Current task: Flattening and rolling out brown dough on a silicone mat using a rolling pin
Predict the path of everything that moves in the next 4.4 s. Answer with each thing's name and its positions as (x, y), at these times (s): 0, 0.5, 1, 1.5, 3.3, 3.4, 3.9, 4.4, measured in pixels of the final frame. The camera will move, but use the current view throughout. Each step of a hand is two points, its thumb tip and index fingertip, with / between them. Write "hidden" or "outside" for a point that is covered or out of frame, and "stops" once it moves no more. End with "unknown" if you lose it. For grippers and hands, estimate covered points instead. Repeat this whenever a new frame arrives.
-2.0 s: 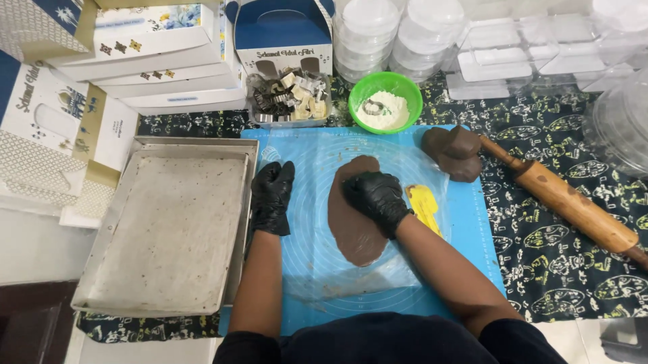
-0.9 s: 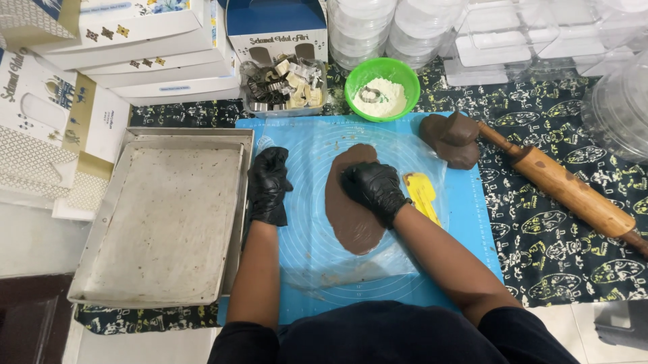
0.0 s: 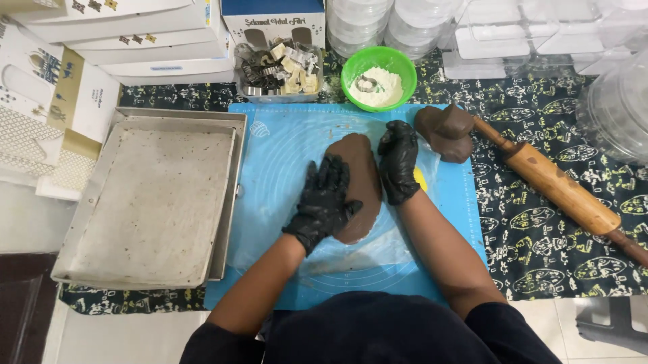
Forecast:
left hand: (360, 205)/(348, 165) (381, 177)/(381, 145) (382, 213)/(387, 178) (376, 237)/(380, 203) (271, 133)/(286, 117) (272, 133)/(285, 117) (277, 133)/(288, 118) (304, 132)/(288, 117)
right hand: (396, 123)/(388, 127) (399, 123)/(392, 126) (397, 124)/(390, 127) (399, 124)/(391, 127) (306, 232)/(303, 183) (308, 249)/(299, 201) (340, 213)/(334, 174) (318, 167)/(322, 126)

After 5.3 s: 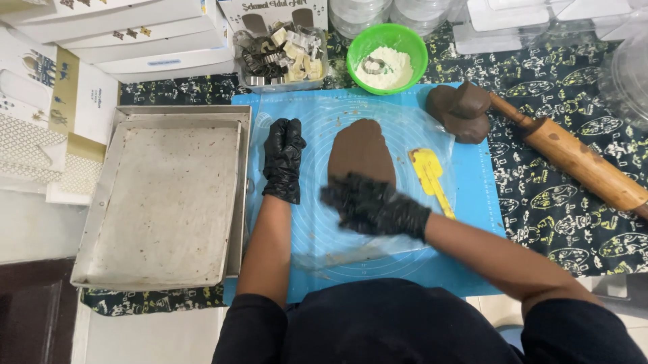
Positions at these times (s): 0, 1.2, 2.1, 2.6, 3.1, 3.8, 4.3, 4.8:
left hand: (303, 125)/(293, 123) (309, 134)/(294, 123) (301, 124)/(293, 122) (299, 127)/(290, 118) (300, 125)/(295, 123) (285, 121)/(288, 116) (285, 119)/(276, 110) (296, 126)/(293, 120)
right hand: (337, 228)/(324, 192) (324, 216)/(319, 170) (334, 164)/(337, 120) (335, 219)/(325, 180) (346, 179)/(333, 153) (311, 173)/(310, 133) (329, 243)/(316, 200) (320, 164)/(325, 120)

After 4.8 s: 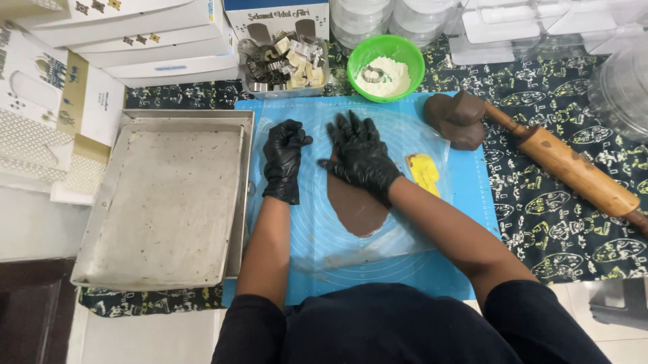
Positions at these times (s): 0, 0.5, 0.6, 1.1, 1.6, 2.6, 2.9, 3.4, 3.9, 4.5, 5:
left hand: (299, 131)/(296, 125) (293, 127)/(294, 126) (297, 127)/(293, 127) (299, 126)/(290, 129) (297, 129)/(286, 124) (299, 127)/(287, 125) (298, 129)/(285, 124) (298, 130)/(286, 126) (294, 127)/(284, 121) (311, 128)/(300, 124) (293, 127)/(289, 146)
right hand: (322, 167)/(328, 125) (335, 219)/(327, 180) (344, 193)/(337, 158) (331, 193)/(330, 156) (382, 127)/(354, 140) (352, 180)/(331, 184) (368, 185)/(357, 205) (332, 152)/(335, 136) (326, 204)/(315, 167) (341, 178)/(340, 141) (314, 189)/(311, 147)

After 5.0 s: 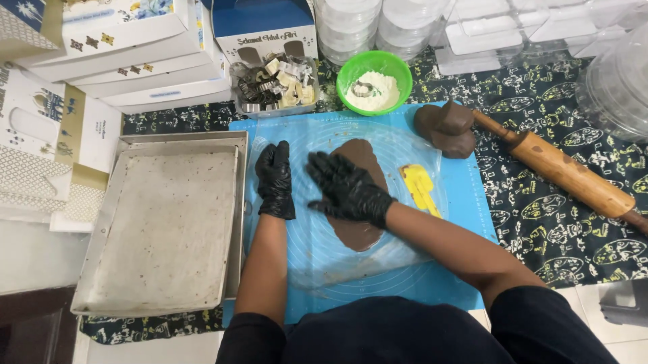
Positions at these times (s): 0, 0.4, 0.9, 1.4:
left hand: (286, 144)/(283, 163) (289, 142)/(284, 152) (293, 143)/(282, 144) (309, 153)/(295, 134)
right hand: (309, 205)/(304, 165) (326, 252)/(313, 211) (330, 191)/(333, 148) (366, 225)/(365, 208)

